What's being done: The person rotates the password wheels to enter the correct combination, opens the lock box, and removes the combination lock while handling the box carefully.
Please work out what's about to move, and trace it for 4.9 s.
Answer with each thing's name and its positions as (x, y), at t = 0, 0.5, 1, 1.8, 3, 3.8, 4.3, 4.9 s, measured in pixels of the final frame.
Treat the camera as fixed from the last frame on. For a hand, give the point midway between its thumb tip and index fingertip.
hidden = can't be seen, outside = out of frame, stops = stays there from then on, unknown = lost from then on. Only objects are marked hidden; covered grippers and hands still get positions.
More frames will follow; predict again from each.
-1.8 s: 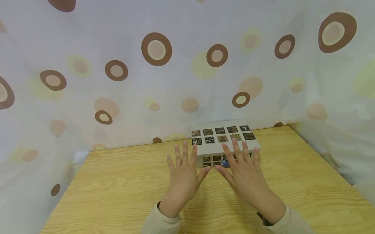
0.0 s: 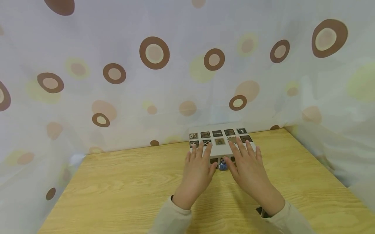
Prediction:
left hand: (217, 152) (220, 151) (221, 152) (222, 157) (225, 165) stops
right hand: (230, 149) (231, 149) (232, 149) (233, 152) (231, 163) stops

